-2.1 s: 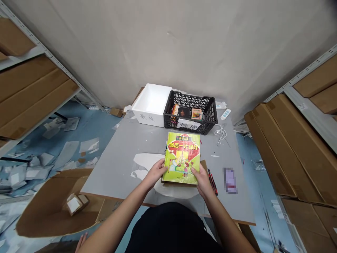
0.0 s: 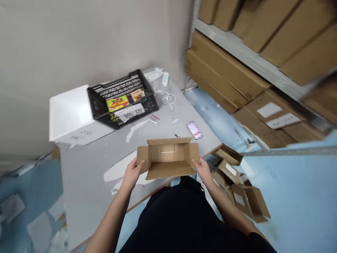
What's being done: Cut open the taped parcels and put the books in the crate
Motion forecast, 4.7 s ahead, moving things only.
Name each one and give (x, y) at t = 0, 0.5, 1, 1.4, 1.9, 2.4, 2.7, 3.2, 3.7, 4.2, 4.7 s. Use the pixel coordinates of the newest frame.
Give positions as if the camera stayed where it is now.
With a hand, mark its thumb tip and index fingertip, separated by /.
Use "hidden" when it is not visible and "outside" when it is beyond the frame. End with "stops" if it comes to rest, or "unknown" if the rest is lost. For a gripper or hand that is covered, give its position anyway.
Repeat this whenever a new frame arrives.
open empty cardboard box: (168, 159) (206, 180) (242, 170) (253, 204) (253, 204) (253, 204) (253, 204) (253, 204) hidden hidden hidden
left hand: (145, 161)/(145, 157) (205, 177)/(207, 172) (252, 167)/(251, 159) (246, 172)/(244, 165) (242, 193)/(240, 186) (238, 241)/(237, 230) (231, 238)/(228, 225) (172, 225)/(170, 211) outside outside outside
right hand: (193, 160)/(191, 157) (241, 218)/(238, 209) (298, 212)/(296, 207) (273, 222)/(269, 217) outside/(234, 251) outside outside (225, 238)/(221, 224) (157, 231)/(156, 214) outside/(121, 242) outside

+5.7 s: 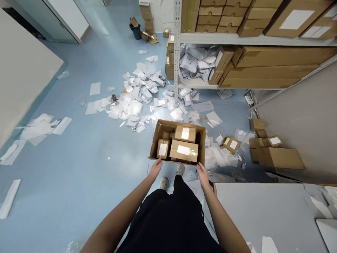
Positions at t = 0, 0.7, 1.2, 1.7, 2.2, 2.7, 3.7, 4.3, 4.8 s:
large taped cardboard parcel: (184, 151) (184, 151) (183, 151) (178, 163) (196, 205) outside (278, 232) (276, 233) (273, 228)
left hand: (163, 162)/(162, 159) (175, 146)/(174, 145) (173, 149)/(171, 146) (161, 164)/(159, 155) (178, 206)/(179, 186) outside/(241, 232) (265, 241)/(256, 227) outside/(252, 227) (199, 190)/(196, 184)

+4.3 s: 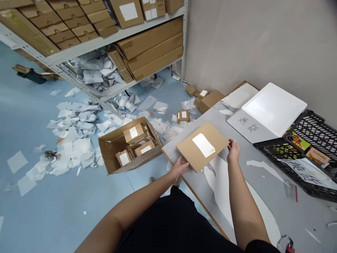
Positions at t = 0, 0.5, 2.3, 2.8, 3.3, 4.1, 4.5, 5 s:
medium parcel with two white labels: (145, 148) (145, 148) (144, 149) (134, 147) (121, 156) (190, 212) (226, 199) (225, 173)
left hand: (189, 163)/(184, 156) (134, 163)/(137, 161) (136, 151)/(135, 151) unknown
right hand: (235, 141)/(230, 140) (167, 144)/(168, 143) (149, 145)/(149, 144) (140, 140)/(143, 137) (130, 156)/(136, 148) (211, 247)/(220, 240) (257, 209)/(257, 201) (244, 161)/(240, 156)

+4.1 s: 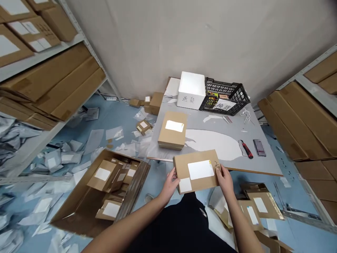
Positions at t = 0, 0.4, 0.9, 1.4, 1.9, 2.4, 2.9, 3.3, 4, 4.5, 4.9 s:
medium parcel with two white labels: (197, 171) (208, 145) (198, 133) stops
small taped cardboard parcel: (110, 209) (110, 209) (110, 209) (110, 209) (110, 209) (110, 209) (110, 209) (110, 209) (109, 209) (102, 204) (99, 189)
left hand: (180, 179)/(176, 168) (207, 152)/(201, 147) (206, 143)/(199, 141) (202, 146)/(197, 145) (161, 179)/(160, 176) (103, 237)/(107, 230) (93, 232)/(95, 230) (95, 219)/(94, 222) (109, 214)/(105, 215) unknown
right hand: (217, 170)/(218, 164) (220, 135)/(218, 133) (200, 119)/(197, 119) (200, 116)/(197, 115) (184, 142)/(181, 139) (124, 198)/(127, 195) (112, 191)/(116, 192) (108, 189)/(108, 191) (110, 208)/(112, 202) (104, 200)/(106, 193) (104, 185)/(108, 176)

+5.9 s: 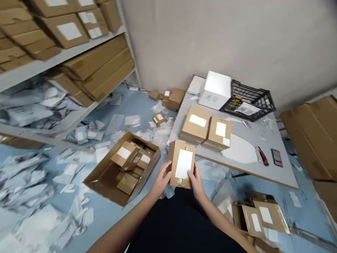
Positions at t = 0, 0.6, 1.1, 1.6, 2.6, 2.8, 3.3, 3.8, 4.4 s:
small taped cardboard parcel: (182, 164) (251, 172) (267, 162) (251, 143) (250, 143) (255, 143) stops
left hand: (170, 172)/(171, 162) (249, 180)/(244, 170) (268, 169)/(261, 159) (250, 149)/(242, 141) (252, 147)/(244, 145) (253, 143)/(245, 140) (248, 135)/(242, 138) stops
right hand: (189, 171)/(194, 161) (259, 179)/(255, 172) (274, 168)/(269, 162) (258, 148)/(255, 143) (258, 142)/(255, 139) (265, 149)/(262, 147) (271, 144)/(263, 144) (268, 145)/(262, 145) (271, 146)/(264, 145)

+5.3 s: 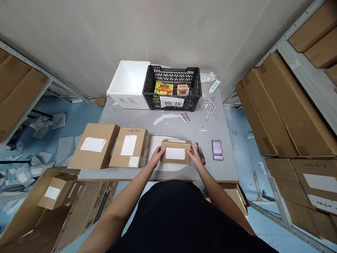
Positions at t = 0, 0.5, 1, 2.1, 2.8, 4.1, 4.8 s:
small taped cardboard parcel: (176, 152) (177, 152) (176, 149) (176, 155) (178, 154) (178, 152) (184, 150)

